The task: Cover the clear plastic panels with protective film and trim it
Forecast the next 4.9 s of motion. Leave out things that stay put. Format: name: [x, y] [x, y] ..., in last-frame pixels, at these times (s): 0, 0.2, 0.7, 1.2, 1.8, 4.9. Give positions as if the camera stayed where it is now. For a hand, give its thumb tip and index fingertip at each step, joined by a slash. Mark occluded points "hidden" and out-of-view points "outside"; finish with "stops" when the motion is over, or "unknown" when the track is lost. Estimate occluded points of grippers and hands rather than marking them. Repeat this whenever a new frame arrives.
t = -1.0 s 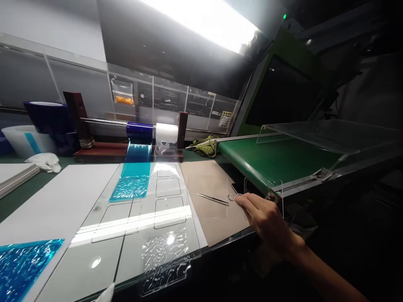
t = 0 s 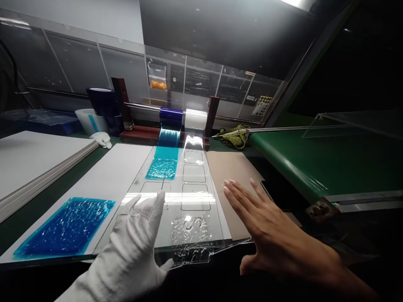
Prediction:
clear plastic panel: [205, 228] [195, 234] [200, 237] [192, 225] [190, 230] hidden
left hand: [168, 248]/[161, 195] [163, 262]/[149, 202] [182, 277]/[164, 207] unknown
right hand: [239, 264]/[225, 190] [237, 266]/[222, 194] [229, 280]/[216, 202] [223, 243]/[205, 186] [221, 244]/[196, 190] [236, 193]/[231, 196]

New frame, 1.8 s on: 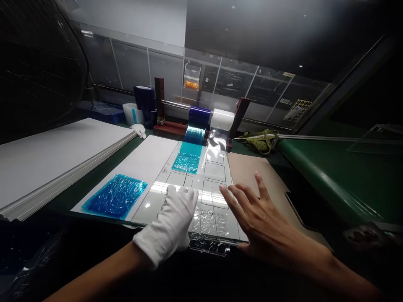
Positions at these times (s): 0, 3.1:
right hand: [242, 239]/[226, 184] [260, 197]/[253, 199]

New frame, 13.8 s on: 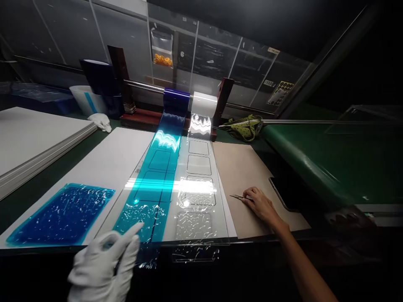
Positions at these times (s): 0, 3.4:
clear plastic panel: [129, 235] [133, 221]
slim metal craft knife: [244, 199] [157, 202]
left hand: [131, 242]/[128, 230] [116, 221]/[120, 216]
right hand: [244, 196]/[244, 197] [149, 200]/[148, 206]

